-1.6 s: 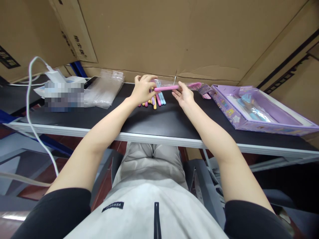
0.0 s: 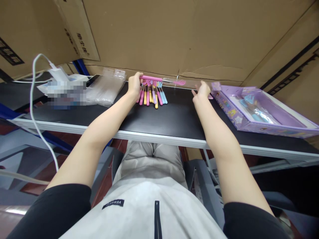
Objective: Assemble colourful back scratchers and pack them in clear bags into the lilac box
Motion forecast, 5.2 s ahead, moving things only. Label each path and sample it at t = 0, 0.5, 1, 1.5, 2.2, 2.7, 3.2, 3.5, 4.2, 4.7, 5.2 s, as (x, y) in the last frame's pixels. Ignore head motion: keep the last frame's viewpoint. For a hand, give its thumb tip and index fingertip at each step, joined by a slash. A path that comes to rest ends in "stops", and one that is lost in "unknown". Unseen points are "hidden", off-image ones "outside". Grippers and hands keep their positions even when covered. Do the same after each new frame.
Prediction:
pink back scratcher: (162, 80) (143, 70) (143, 76) (152, 90) (154, 91) (154, 91) hidden hidden hidden hidden hidden
clear plastic bag: (189, 84) (197, 83) (196, 85) (194, 85) (192, 87) (189, 89) (169, 105) (161, 109) (152, 113) (148, 115) (146, 114)
small lilac label card: (215, 86) (223, 89) (221, 88) (219, 86) (217, 85) (211, 81) (172, 78) (164, 83) (161, 87) (165, 88) (168, 89)
left hand: (142, 68)/(139, 79) (134, 62)/(133, 75) (140, 67)/(139, 76) (157, 84)/(152, 91) (164, 112)/(165, 98) (163, 109)/(165, 98) (162, 82)/(163, 83) (161, 89)/(161, 87) (157, 93)/(159, 82) (159, 95)/(163, 85) (160, 96)/(165, 90)
right hand: (201, 82)/(201, 80) (206, 85)/(208, 82) (205, 86)/(207, 81) (204, 86)/(207, 80) (202, 86)/(204, 81) (197, 85)/(198, 78) (170, 88)/(170, 83) (161, 95)/(162, 90) (162, 93)/(163, 86) (166, 89)/(167, 85) (172, 86)/(172, 88)

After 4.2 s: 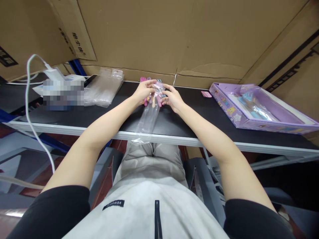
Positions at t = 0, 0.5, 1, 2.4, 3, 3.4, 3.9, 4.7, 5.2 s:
clear plastic bag: (150, 113) (147, 115) (145, 113) (144, 114) (144, 114) (142, 114) (143, 112) stops
small lilac label card: (159, 86) (163, 87) (166, 88) (167, 87) (166, 87) (167, 87) (199, 80) (205, 92) (205, 93)
left hand: (155, 92)/(157, 81) (157, 94)/(161, 84) (158, 96)/(163, 89) (157, 96)/(164, 84) (159, 93)/(161, 77) (161, 91)/(160, 79) (157, 90)/(157, 82) stops
right hand: (160, 92)/(161, 86) (163, 88)/(165, 84) (170, 85)/(170, 87) (173, 84)/(172, 85) (169, 85)/(171, 86) (171, 86)/(174, 85) (204, 83)/(203, 81) (211, 94)/(212, 91) (201, 92)/(211, 94)

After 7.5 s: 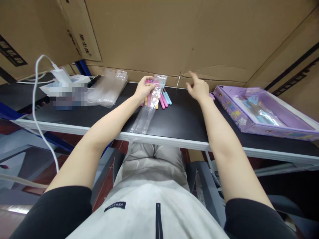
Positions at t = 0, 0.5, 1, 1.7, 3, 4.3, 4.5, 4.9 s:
clear plastic bag: (149, 106) (155, 99) (122, 76) (111, 88) stops
left hand: (155, 86)/(154, 79) (170, 95)/(165, 77) (136, 81)/(132, 67) (136, 87)/(114, 80) (96, 96)/(82, 90) (94, 93)/(82, 84) (93, 80)/(87, 73) (140, 68)/(142, 67)
right hand: (187, 85)/(190, 73) (176, 82)/(172, 76) (177, 88)/(178, 77) (182, 98)/(183, 91) (183, 98)/(184, 91) (182, 98)/(183, 91) (182, 98)/(183, 90) (205, 83)/(205, 79)

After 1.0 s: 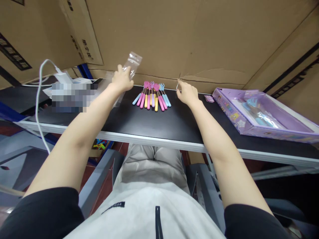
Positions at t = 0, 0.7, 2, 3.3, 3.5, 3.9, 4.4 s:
clear plastic bag: (123, 80) (111, 91) stops
left hand: (136, 84)/(133, 70) (136, 89)/(114, 83) (97, 98)/(83, 92) (95, 96)/(83, 87) (94, 83)/(89, 76) (140, 72)/(142, 71) (156, 92)/(158, 91)
right hand: (176, 90)/(177, 80) (181, 101)/(182, 93) (182, 100)/(183, 93) (182, 100)/(182, 93) (181, 100)/(182, 93) (203, 86)/(203, 82) (252, 108)/(262, 107)

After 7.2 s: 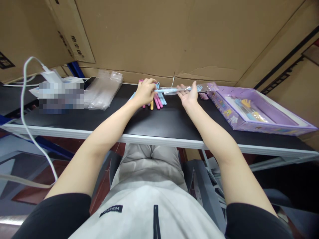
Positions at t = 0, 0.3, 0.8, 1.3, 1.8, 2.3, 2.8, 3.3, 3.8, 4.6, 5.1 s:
blue back scratcher: (176, 90) (171, 89) (163, 78) (142, 75) (151, 82) (151, 89) stops
clear plastic bag: (187, 90) (185, 89) (200, 85) (205, 87) (202, 87) (183, 96) (170, 116) (164, 118) (158, 121) (150, 120) (150, 118)
small lilac label card: (212, 87) (210, 85) (228, 91) (233, 90) (229, 88) (203, 79) (162, 86) (159, 88) (162, 90) (172, 85) (211, 89)
left hand: (155, 92)/(156, 93) (150, 90)/(152, 89) (148, 77)/(147, 75) (144, 70)/(143, 68) (153, 88)/(153, 87) (153, 98)/(153, 100) (159, 91)/(158, 89) (156, 91)/(157, 84) (159, 95)/(158, 82) (162, 95)/(160, 82) (157, 93)/(157, 83)
right hand: (194, 76)/(187, 81) (200, 84)/(193, 82) (217, 87)/(215, 81) (224, 87)/(219, 84) (221, 84)/(213, 79) (193, 77)/(192, 80) (161, 95)/(160, 95) (163, 94)/(167, 92) (164, 93)/(164, 87) (174, 86)/(179, 85) (209, 90)/(211, 89)

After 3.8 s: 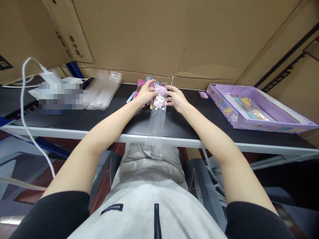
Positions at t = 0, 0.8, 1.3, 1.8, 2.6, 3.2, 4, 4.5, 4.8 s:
clear plastic bag: (158, 120) (149, 119) (150, 117) (150, 118) (146, 114) (150, 101) (114, 68) (106, 90) (109, 90)
small lilac label card: (161, 90) (171, 84) (211, 88) (203, 93) stops
left hand: (159, 94)/(157, 81) (161, 94)/(160, 81) (156, 93)/(156, 82) (156, 92)/(156, 83) (154, 85)/(152, 79) (166, 97)/(159, 75) (131, 71)/(125, 58) (117, 89)/(96, 80) (119, 84)/(97, 79)
right hand: (163, 92)/(164, 87) (174, 85)/(178, 84) (209, 89)/(210, 87) (210, 93)/(211, 89) (164, 88)/(155, 76) (168, 83)/(164, 76) (179, 91)/(180, 88) (178, 96)/(179, 96) (178, 96)/(179, 96)

